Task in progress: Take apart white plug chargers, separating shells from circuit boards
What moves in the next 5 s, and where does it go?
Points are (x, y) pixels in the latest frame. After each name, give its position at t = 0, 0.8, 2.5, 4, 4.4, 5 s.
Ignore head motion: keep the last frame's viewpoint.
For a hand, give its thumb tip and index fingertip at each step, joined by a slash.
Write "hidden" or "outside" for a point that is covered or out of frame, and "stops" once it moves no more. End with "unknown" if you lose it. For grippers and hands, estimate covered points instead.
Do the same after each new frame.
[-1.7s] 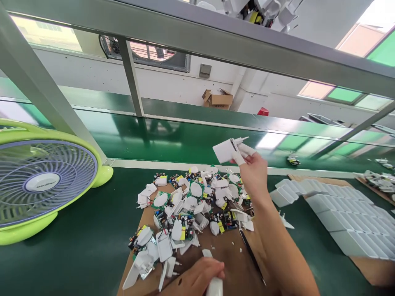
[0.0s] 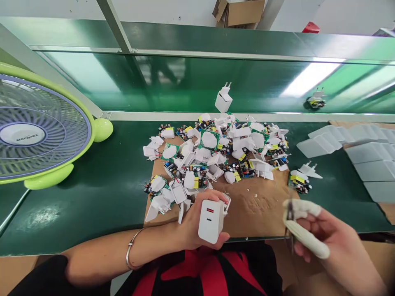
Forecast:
black tweezers: hidden (273, 251) (265, 249) hidden hidden (299, 236)
left hand: (229, 238)/(219, 203) (227, 240)/(218, 203) (227, 244)/(219, 205) (226, 243)/(219, 206) (226, 243)/(220, 208) (224, 246)/(221, 210)

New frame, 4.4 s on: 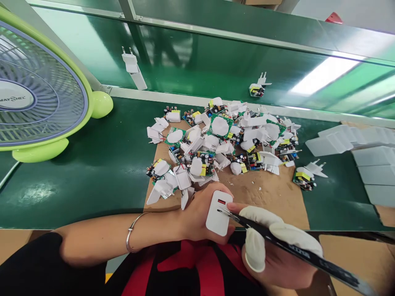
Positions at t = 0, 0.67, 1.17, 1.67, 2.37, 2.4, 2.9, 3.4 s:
white plug charger: (219, 213) (218, 214) (217, 213) (223, 216) (276, 193) (275, 193) (339, 209) (338, 200)
black tweezers: hidden (320, 231) (282, 198) (269, 178) stops
left hand: (232, 233)/(228, 198) (230, 235)/(229, 199) (236, 246)/(231, 200) (232, 234)/(231, 214) (225, 218)/(244, 210) (225, 218)/(244, 211) (226, 218)/(244, 220) (227, 217)/(243, 218)

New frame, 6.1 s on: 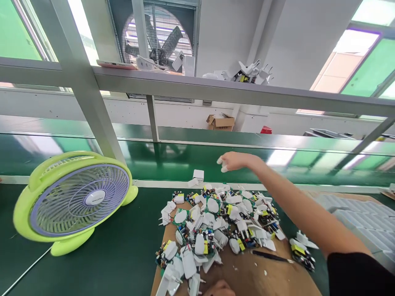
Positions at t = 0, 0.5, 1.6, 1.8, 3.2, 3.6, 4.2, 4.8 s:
white plug charger: (198, 177) (187, 168) (224, 192) stops
right hand: (225, 175)/(218, 168) (191, 175)/(189, 172) unknown

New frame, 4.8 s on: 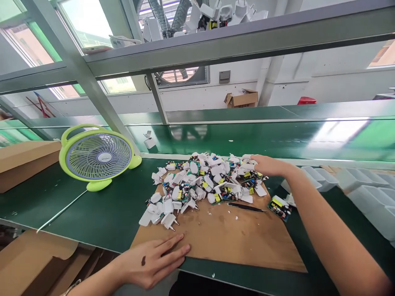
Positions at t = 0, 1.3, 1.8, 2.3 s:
circuit board with white plug: (281, 207) (281, 207) (281, 207) (270, 191)
white charger shell: (292, 186) (292, 186) (265, 174) (208, 219)
row of white charger shells: (316, 178) hidden (290, 172) (234, 203)
left hand: (170, 262)/(182, 256) (170, 228)/(188, 227) (193, 248)/(201, 220) (218, 225)/(208, 190)

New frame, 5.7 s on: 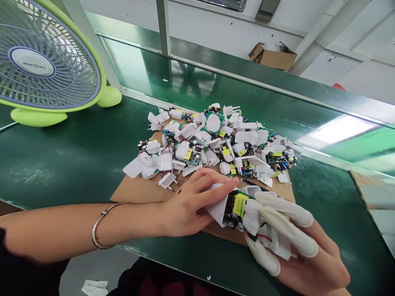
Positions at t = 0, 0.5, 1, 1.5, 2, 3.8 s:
circuit board with white plug: hidden hidden (243, 214) (227, 234) (228, 282) (217, 264)
white charger shell: (218, 206) (218, 205) (218, 208) (227, 233) (234, 278) (226, 262)
left hand: (212, 203)/(243, 183) (211, 203)/(242, 182) (215, 205)/(244, 185) (229, 259)/(244, 207) (225, 278)/(245, 270) (235, 292)/(253, 245)

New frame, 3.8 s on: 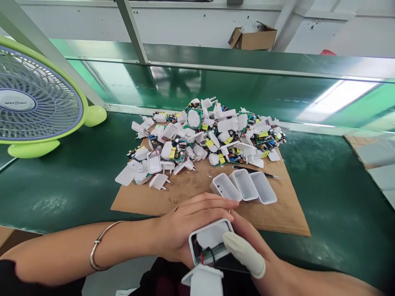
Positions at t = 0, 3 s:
left hand: (221, 266)/(236, 222) (208, 225)/(224, 198)

